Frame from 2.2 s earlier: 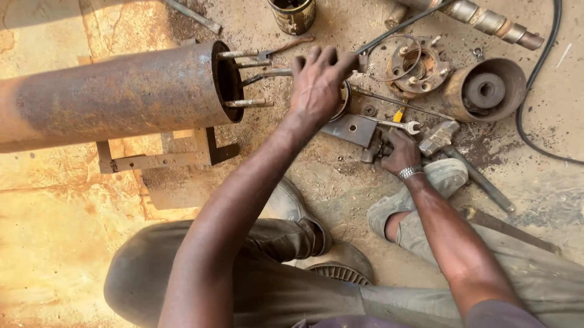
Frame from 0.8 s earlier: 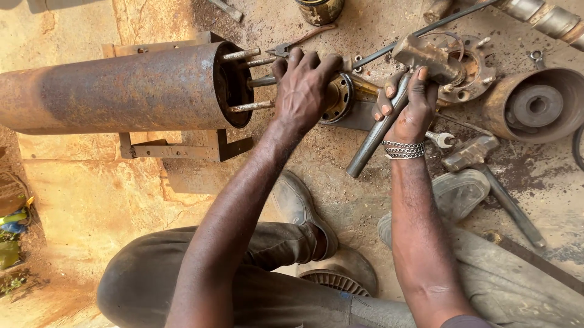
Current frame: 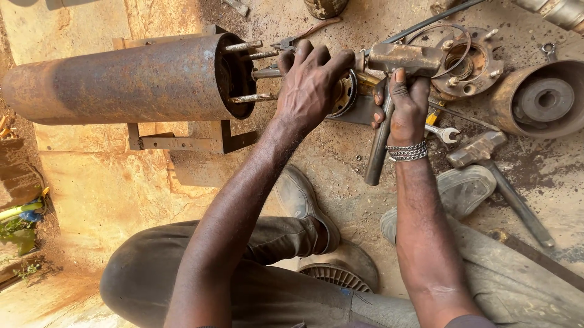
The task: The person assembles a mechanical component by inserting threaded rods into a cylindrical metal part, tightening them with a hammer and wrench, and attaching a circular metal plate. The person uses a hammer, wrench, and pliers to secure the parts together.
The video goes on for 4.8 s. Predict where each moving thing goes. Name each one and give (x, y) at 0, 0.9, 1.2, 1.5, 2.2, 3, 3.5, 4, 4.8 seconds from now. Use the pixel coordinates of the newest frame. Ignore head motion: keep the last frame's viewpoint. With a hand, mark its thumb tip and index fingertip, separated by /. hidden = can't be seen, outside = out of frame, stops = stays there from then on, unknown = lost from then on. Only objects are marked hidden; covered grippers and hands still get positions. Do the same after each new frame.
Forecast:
small sledge hammer with dark handle: (392, 93) (406, 84) (430, 79) (380, 104) (368, 73) (394, 137) (370, 125) stops
long hex-head steel bolt: (310, 67) (303, 67) (281, 71) (288, 77) (291, 37) (335, 143) (365, 99) (329, 86) (296, 109)
rusty metal cylinder with threaded studs: (132, 84) (132, 84) (132, 84) (132, 84) (132, 84) (132, 84) (132, 84) (131, 97) (135, 92)
left hand: (333, 74)/(346, 60) (325, 75)/(336, 59) (297, 70)/(315, 49) (312, 85)/(326, 71) (304, 41)/outside (346, 120)/(340, 103) (343, 80)/(351, 57) (242, 115)/(252, 50) (242, 63)/(251, 57)
right hand: (403, 67)/(394, 78) (416, 56)/(406, 68) (451, 58)/(436, 61) (379, 81)/(367, 80) (390, 18)/(374, 33) (361, 122)/(366, 91) (352, 78)/(370, 51) (336, 74)/(382, 62) (299, 103)/(353, 96)

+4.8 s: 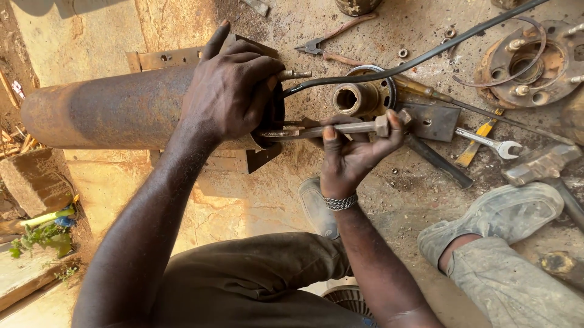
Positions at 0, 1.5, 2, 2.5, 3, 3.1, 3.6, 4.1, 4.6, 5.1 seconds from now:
long hex-head steel bolt: (333, 130) (325, 68) (324, 73) (321, 71) (345, 103) (374, 106) (374, 110) (334, 106) (327, 94) (348, 104)
left hand: (270, 79)/(280, 71) (275, 140)/(260, 129) (272, 143)/(265, 129) (274, 140)/(267, 123) (272, 138)/(267, 124) (272, 140)/(267, 126) (264, 139)/(262, 135) (262, 138)/(261, 136) (266, 137)/(264, 134) (268, 138)/(263, 133)
right hand: (336, 123)/(402, 115) (332, 58)/(408, 52) (328, 63)/(400, 57) (323, 61)/(402, 50) (346, 99)/(410, 94) (376, 103)/(446, 103) (361, 100)/(427, 99) (341, 104)/(402, 98) (342, 91)/(401, 90) (341, 93)/(401, 97)

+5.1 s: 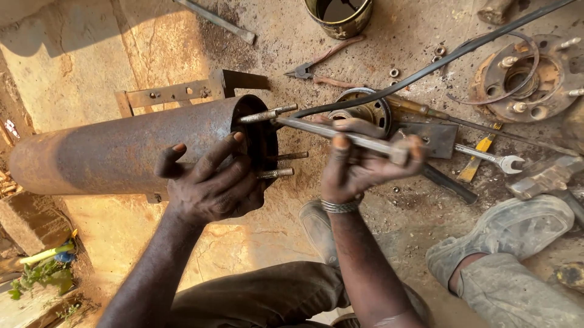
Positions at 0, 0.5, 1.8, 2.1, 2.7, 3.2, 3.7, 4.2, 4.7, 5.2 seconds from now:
long hex-head steel bolt: (342, 137) (328, 141) (326, 120) (337, 122) (337, 162) (291, 157) (301, 156) (330, 187) (326, 129) (322, 131)
rusty metal cylinder with threaded studs: (146, 153) (143, 153) (131, 154) (128, 155) (120, 164) (137, 155) (148, 155) (140, 159) (142, 156) (142, 153)
left hand: (263, 172)/(258, 168) (262, 170)/(257, 169) (266, 172)/(258, 168) (270, 174)/(260, 168) (288, 174)/(267, 78) (285, 173)/(280, 83) (273, 137)/(263, 78) (272, 159)/(271, 92) (272, 165)/(267, 91) (272, 167)/(267, 94)
right hand: (334, 126)/(396, 127) (333, 137)/(398, 130) (332, 115)/(397, 104) (342, 115)/(409, 108) (319, 162)/(321, 137) (290, 148)/(290, 150) (300, 158)/(300, 141) (325, 191)/(332, 180) (321, 128)/(336, 110) (319, 132)/(335, 115)

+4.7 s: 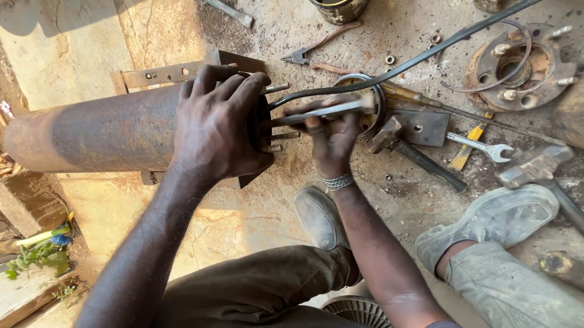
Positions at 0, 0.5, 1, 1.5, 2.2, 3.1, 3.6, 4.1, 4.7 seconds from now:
long hex-head steel bolt: (319, 113) (317, 114) (317, 116) (321, 114) (332, 111) (309, 120) stops
left hand: (265, 147)/(262, 72) (265, 149)/(262, 75) (267, 147)/(264, 80) (269, 149)/(257, 83) (253, 160)/(232, 144) (262, 163)/(239, 145) (264, 152)/(266, 80) (253, 156)/(265, 92) (266, 154)/(262, 85)
right hand: (314, 112)/(330, 95) (312, 117)/(329, 100) (312, 116)/(327, 104) (310, 113)/(323, 102) (328, 116)/(340, 106) (313, 123)/(326, 115) (304, 128)/(309, 121) (302, 127)/(311, 119) (300, 120)/(307, 114)

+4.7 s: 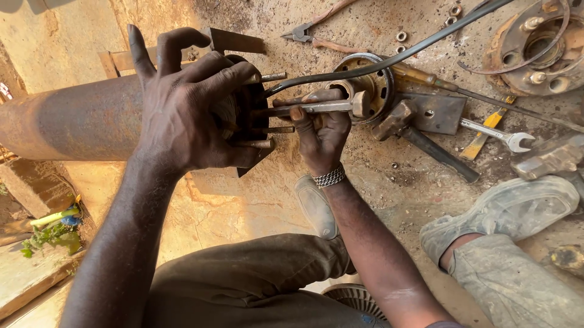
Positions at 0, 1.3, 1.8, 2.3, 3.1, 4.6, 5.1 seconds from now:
long hex-head steel bolt: (310, 108) (363, 112) (360, 120) (377, 135) (333, 137) stops
rusty metal cylinder with threaded studs: (120, 118) (124, 120) (123, 120) (127, 121) (142, 124) (165, 102) (162, 95)
long black power cable: (474, 15) (474, 15) (474, 15) (474, 15) (474, 15) (474, 15) (387, 25)
left hand: (261, 144)/(255, 67) (256, 144)/(255, 71) (257, 145)/(253, 72) (264, 152)/(249, 56) (268, 169)/(217, 97) (230, 115)/(241, 37) unknown
right hand: (299, 106)/(307, 99) (339, 109)/(344, 106) (332, 111)/(340, 105) (346, 129)/(349, 125) (322, 87)/(298, 117) (304, 156)/(285, 127) unknown

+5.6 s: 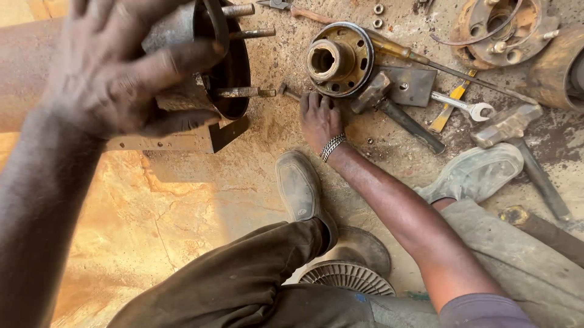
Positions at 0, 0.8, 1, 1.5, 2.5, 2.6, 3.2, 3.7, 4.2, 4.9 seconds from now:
long hex-head steel bolt: (308, 104) (376, 61) (325, 64) (327, 75) (331, 70) (306, 88) (297, 144) (290, 124) (302, 105) (302, 92)
rusty metal cylinder with threaded studs: (100, 73) (70, 76) (77, 79) (76, 83) (72, 76) (66, 76) (59, 78) (40, 85) (69, 76) (48, 83)
left hand: (223, 104)/(214, 49) (213, 125)/(222, 87) (215, 125)/(218, 89) (206, 131)/(216, 90) (202, 125)/(210, 79) (205, 127)/(220, 68) (249, 64)/(245, 0) (259, 75)/outside (253, 95)/(224, 33) (234, 60)/outside
right hand: (306, 107)/(307, 83) (367, 54)/(463, 44) (324, 62)/(394, 56) (315, 73)/(381, 74) (312, 72)/(362, 53) (292, 94)/(301, 62) (308, 39)/(256, 31) (277, 129)/(287, 99) (284, 93)/(280, 78) (293, 86)/(303, 68)

